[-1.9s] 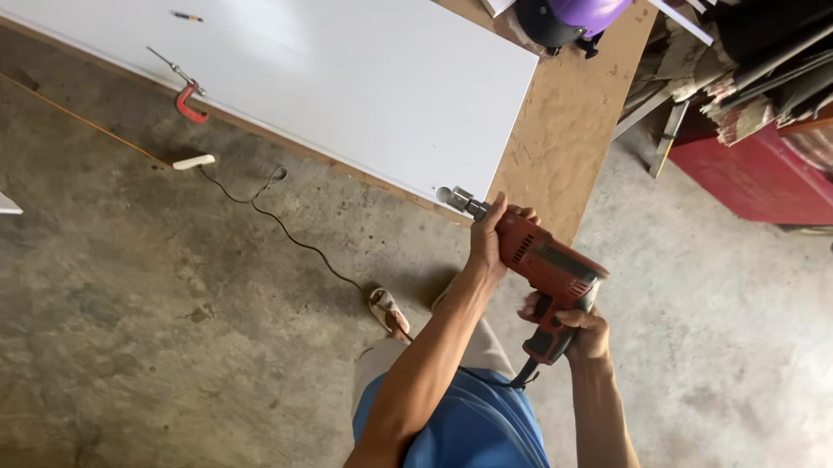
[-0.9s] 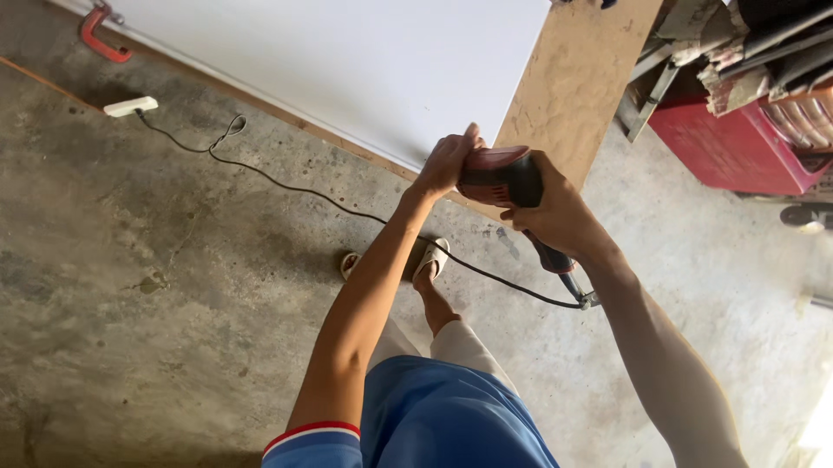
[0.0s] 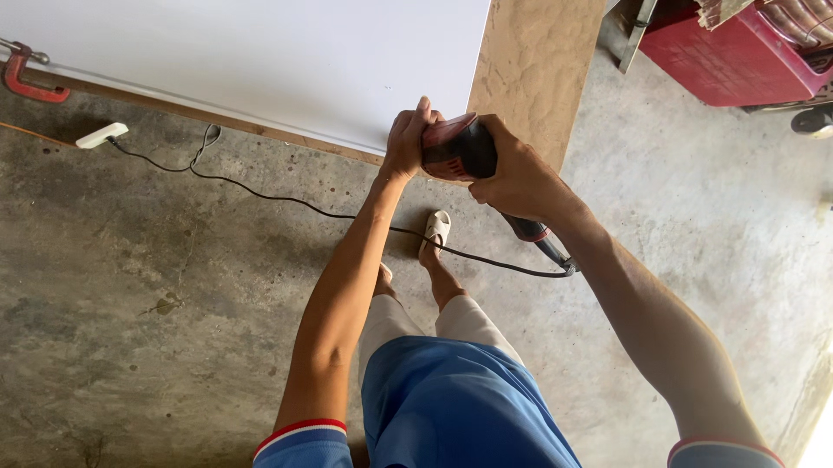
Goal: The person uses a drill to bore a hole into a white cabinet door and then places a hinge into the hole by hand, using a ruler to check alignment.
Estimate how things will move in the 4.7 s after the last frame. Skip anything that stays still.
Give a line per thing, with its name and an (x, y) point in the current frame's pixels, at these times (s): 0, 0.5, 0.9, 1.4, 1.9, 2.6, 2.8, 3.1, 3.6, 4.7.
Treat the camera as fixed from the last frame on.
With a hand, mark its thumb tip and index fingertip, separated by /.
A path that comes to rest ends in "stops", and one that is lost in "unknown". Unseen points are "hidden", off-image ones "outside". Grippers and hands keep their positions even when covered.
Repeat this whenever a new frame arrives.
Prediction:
red corded power drill: (461, 149) (472, 131) (457, 144) (457, 143) (453, 146) (450, 146) stops
left hand: (432, 98)/(442, 138) (434, 86)/(423, 127) (424, 95)/(439, 136) (432, 96)/(444, 126) (423, 94)/(433, 137) (420, 97)/(428, 141) stops
right hand: (473, 203)/(468, 138) (494, 173)/(480, 127) (480, 197)/(466, 132) (481, 198)/(470, 131) (478, 195)/(463, 131) (474, 199)/(461, 135) stops

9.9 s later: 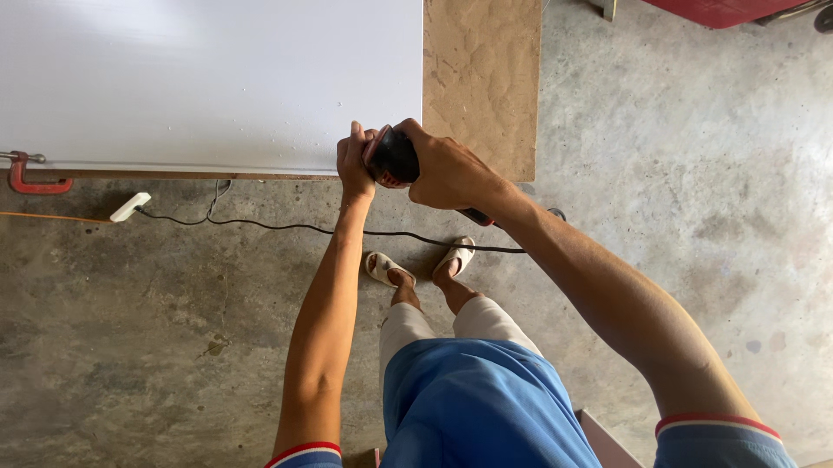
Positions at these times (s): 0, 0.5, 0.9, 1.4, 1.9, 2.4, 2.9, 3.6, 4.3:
left hand: (357, 122)/(384, 151) (353, 126)/(380, 154) (351, 125)/(372, 162) (353, 125)/(373, 163) (351, 126)/(370, 165) (350, 129)/(375, 162) (354, 133)/(381, 142) (368, 133)/(365, 114) (357, 129)/(357, 122)

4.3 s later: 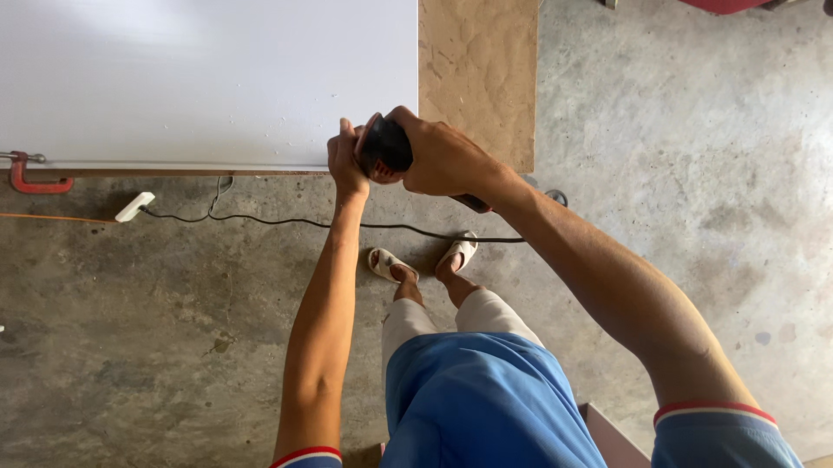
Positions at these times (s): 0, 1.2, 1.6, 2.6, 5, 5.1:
red corded power drill: (385, 148) (545, 175) (513, 142) (492, 83) hidden hidden
left hand: (351, 123)/(350, 116) (364, 180)/(375, 175) (369, 181)/(372, 180) (368, 170)/(371, 170) outside outside
right hand: (419, 184)/(391, 131) (555, 229)/(544, 188) (529, 187)/(513, 149) (501, 130)/(493, 96) unknown

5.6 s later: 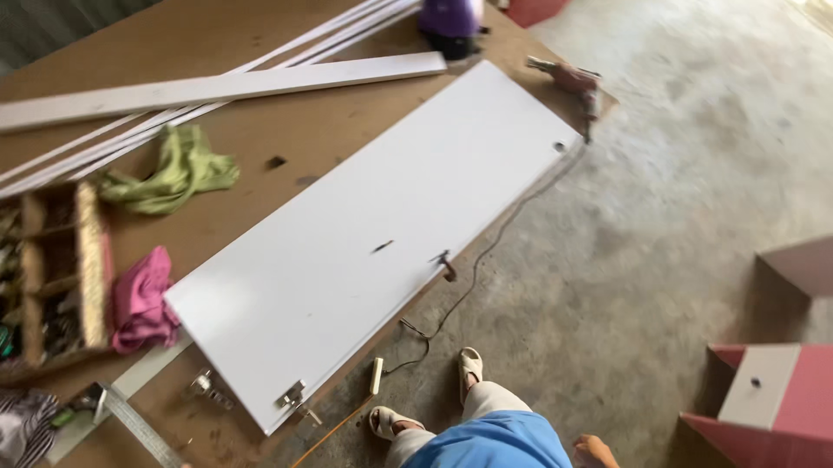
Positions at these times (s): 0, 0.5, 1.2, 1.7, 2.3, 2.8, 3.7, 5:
combination square ruler: (187, 404) (289, 328) (698, 252) (655, 129) (608, 101) (602, 107) (597, 101) (603, 110)
right hand: (576, 453)/(565, 452) (595, 410)/(591, 395) (646, 277)/(643, 286) (619, 153)/(612, 154) (579, 138)/(578, 141) (577, 143)/(583, 147) (571, 145)/(585, 143) (575, 150)/(582, 151)

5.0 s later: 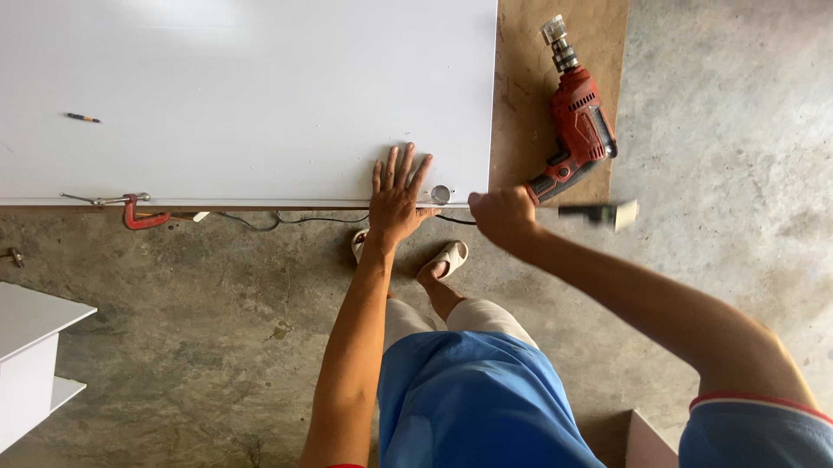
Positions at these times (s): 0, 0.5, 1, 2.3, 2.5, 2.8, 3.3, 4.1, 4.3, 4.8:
combination square ruler: (536, 208) (554, 226) (573, 308) (564, 316) (570, 331) (577, 348) (592, 229) (542, 306) (527, 305) (512, 178)
left hand: (440, 218)/(432, 160) (443, 220)/(432, 160) (447, 203)/(441, 197) (440, 200)/(439, 201) (443, 200)/(442, 201) (444, 204)/(444, 201) (404, 239)/(404, 222) (459, 204)/(450, 188) stops
right hand: (483, 211)/(490, 221) (500, 209)/(502, 213) (537, 274)/(529, 277) (539, 286)/(527, 289) (550, 302)/(538, 304) (565, 307)/(548, 310) (618, 200)/(587, 200) (540, 272)/(522, 275) (519, 272)/(505, 276) (494, 149)/(506, 143)

